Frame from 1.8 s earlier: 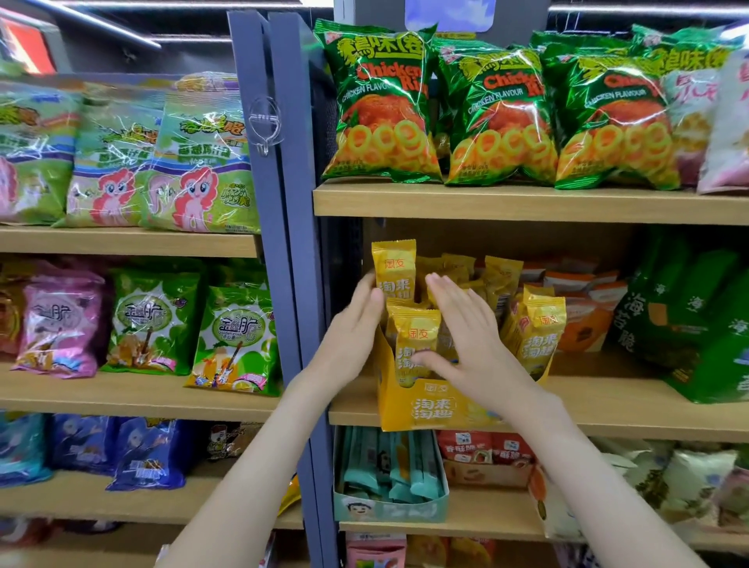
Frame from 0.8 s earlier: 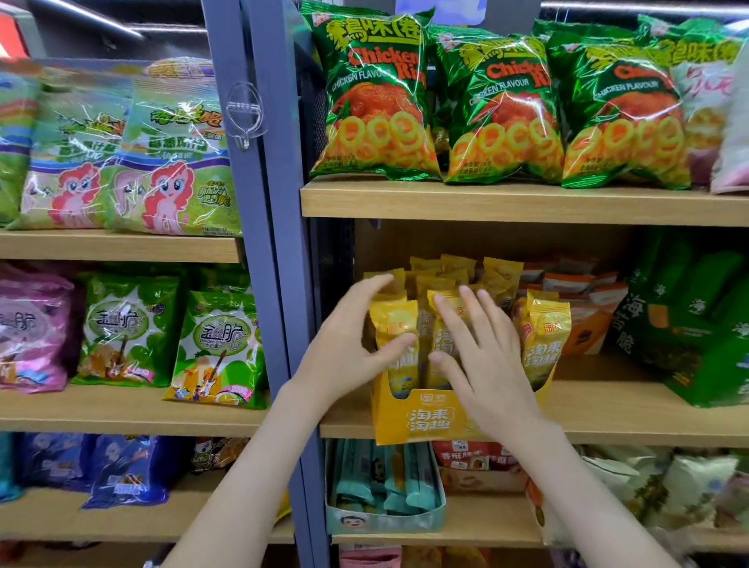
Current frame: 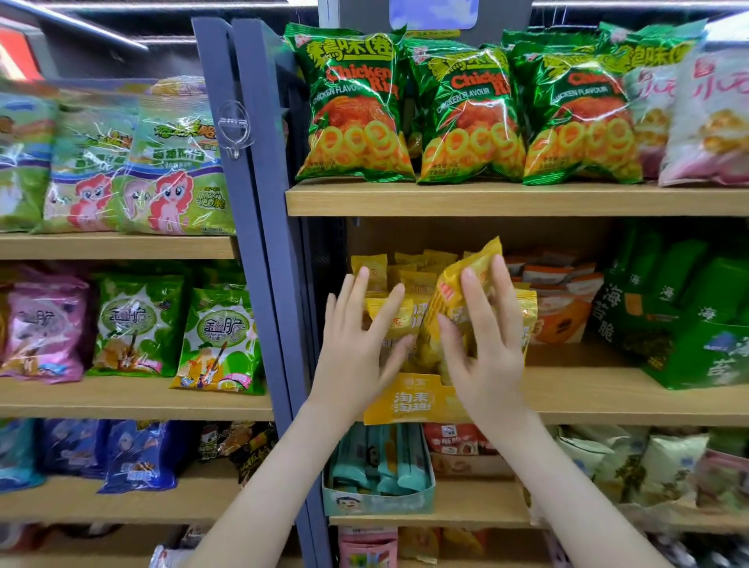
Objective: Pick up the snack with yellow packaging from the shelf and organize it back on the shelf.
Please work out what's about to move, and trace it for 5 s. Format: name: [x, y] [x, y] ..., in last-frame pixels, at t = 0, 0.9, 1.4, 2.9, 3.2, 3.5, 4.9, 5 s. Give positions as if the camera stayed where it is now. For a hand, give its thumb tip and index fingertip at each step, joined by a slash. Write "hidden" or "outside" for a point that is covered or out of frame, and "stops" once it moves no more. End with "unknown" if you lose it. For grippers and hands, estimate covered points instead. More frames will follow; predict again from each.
yellow snack packet: [459, 302] outside outside outside outside outside outside outside
left hand: [409, 328]/[397, 284] outside/[402, 518] outside outside outside outside outside outside
right hand: [447, 313]/[468, 267] [442, 520]/[435, 517] [432, 556]/[418, 552] outside outside outside [417, 563]/[404, 516] [410, 554]/[412, 506]

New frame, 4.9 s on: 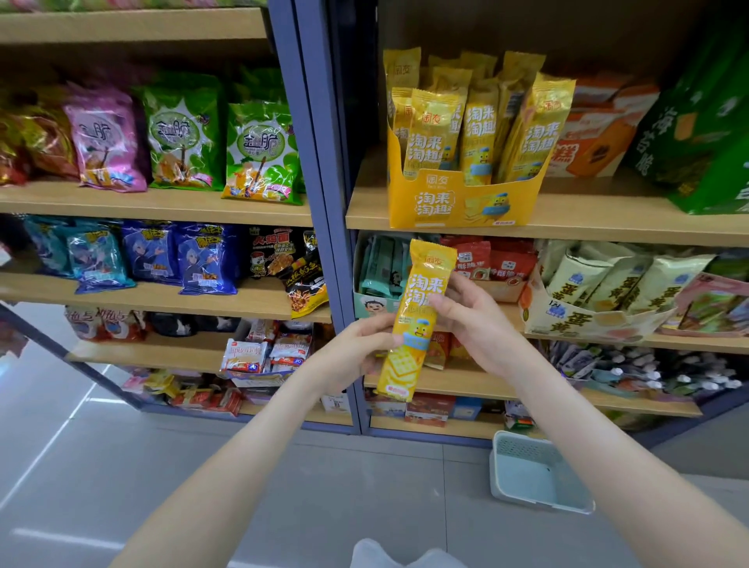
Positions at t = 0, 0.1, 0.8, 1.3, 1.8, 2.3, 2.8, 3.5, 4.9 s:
yellow snack packet: [414, 321] [417, 319] [445, 286] [574, 101] [445, 133] [457, 143] stops
yellow snack packet: [479, 135] [479, 135] [479, 135] hidden hidden hidden hidden [519, 44] [673, 235]
left hand: [404, 338]/[417, 318] [409, 332]/[419, 317] [457, 310]/[443, 280] [441, 135]/[449, 87] [448, 151]/[421, 83] [459, 167]/[437, 98] [452, 163]/[431, 92] [460, 143]/[455, 94] [607, 249]/[628, 203]
right hand: [427, 298]/[420, 277] [423, 297]/[427, 273] [449, 270]/[454, 248] [548, 124]/[573, 77] [442, 153]/[453, 67] [483, 136]/[480, 44] [458, 156]/[452, 96] [527, 66]/outside [720, 212]/[731, 191]

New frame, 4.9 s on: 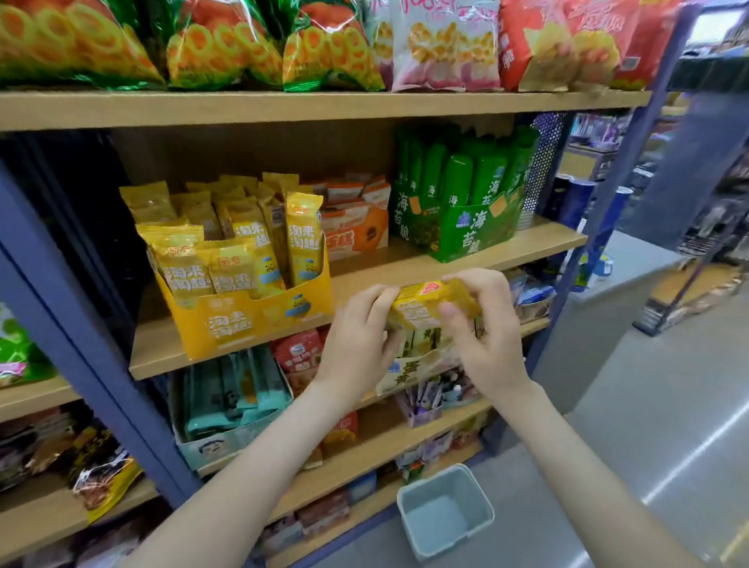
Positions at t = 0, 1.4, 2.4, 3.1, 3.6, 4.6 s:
yellow snack packet: [431, 305] [229, 506] [273, 468] [209, 489] [207, 482] [236, 464]
left hand: [397, 325]/[395, 286] [238, 484]/[257, 475] [278, 444]/[291, 442] [196, 480]/[216, 481] [185, 481]/[212, 474] [235, 460]/[238, 464]
right hand: [445, 293]/[446, 271] [275, 439]/[264, 436] [298, 411]/[285, 401] [260, 520]/[237, 480] [264, 490]/[243, 464] [277, 428]/[263, 389]

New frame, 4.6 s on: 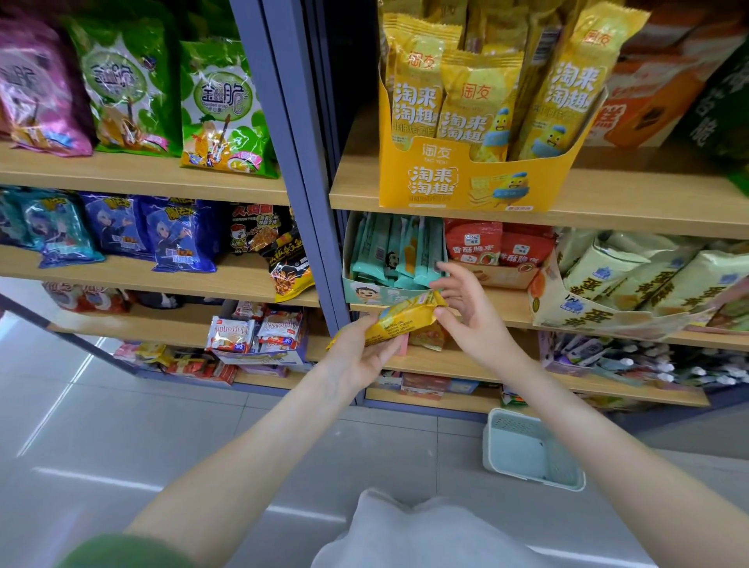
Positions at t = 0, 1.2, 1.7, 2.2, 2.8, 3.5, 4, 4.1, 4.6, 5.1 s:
yellow snack packet: [476, 108] [476, 108] [476, 108] [476, 108] [476, 108] [476, 108] [430, 90] [436, 93] [458, 100] [458, 100]
yellow snack packet: [390, 321] [394, 296] [589, 61] outside outside outside [440, 0] outside [456, 52] hidden
left hand: [387, 315]/[387, 319] [405, 300]/[396, 284] [409, 122]/[412, 85] [489, 94]/[464, 50] [478, 94]/[470, 18] [459, 71]/[438, 38] [415, 61]/[402, 54] [437, 64]/[412, 47] [467, 97]/[448, 45] [465, 75]/[441, 28]
right hand: [434, 308]/[436, 265] [422, 333]/[413, 290] [504, 147]/[556, 89] [574, 15]/outside [483, 105]/outside [471, 77]/outside [463, 92]/outside [463, 93]/[445, 4] [472, 88]/[436, 16] outside

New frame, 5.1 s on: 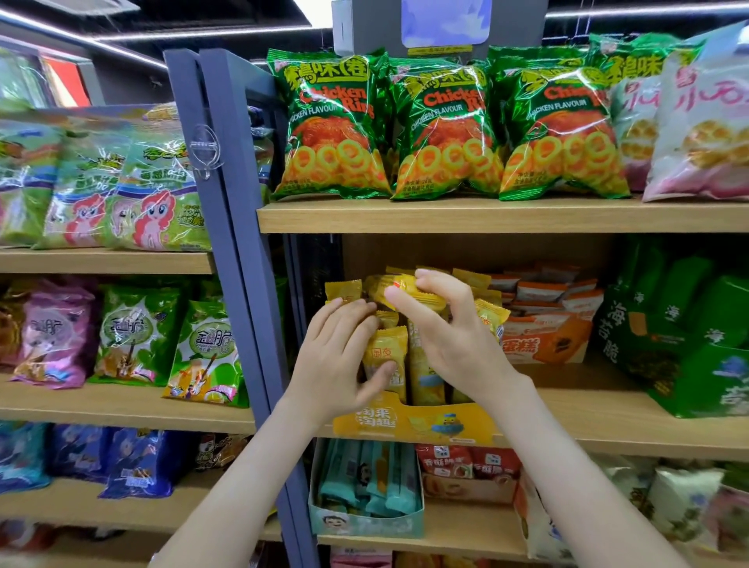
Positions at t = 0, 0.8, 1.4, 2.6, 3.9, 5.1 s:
yellow snack packet: [410, 293] [406, 427] outside outside outside [589, 414]
left hand: [395, 349]/[376, 315] [442, 443]/[416, 403] outside outside outside [387, 346]/[385, 316]
right hand: [421, 307]/[393, 281] [463, 474]/[501, 501] outside [384, 546]/[382, 556] outside/[394, 546] [555, 381]/[546, 334]

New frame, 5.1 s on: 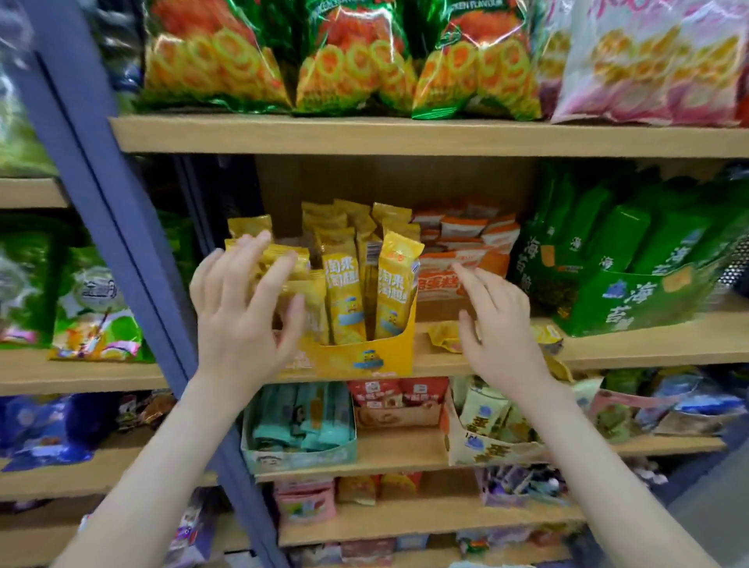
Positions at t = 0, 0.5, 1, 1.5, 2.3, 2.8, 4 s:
yellow snack packet: [344, 293] [344, 293] hidden hidden [359, 242] [361, 506] outside
left hand: [292, 283]/[288, 250] [286, 291]/[281, 266] [284, 279]/[274, 257] [306, 290]/[297, 252] [322, 304]/[309, 245] [400, 490]/[353, 411] outside
right hand: [466, 310]/[459, 266] [347, 276]/[303, 221] [331, 291]/[340, 240] [330, 287]/[318, 222] [364, 240]/[398, 172] [390, 438]/[376, 385] outside

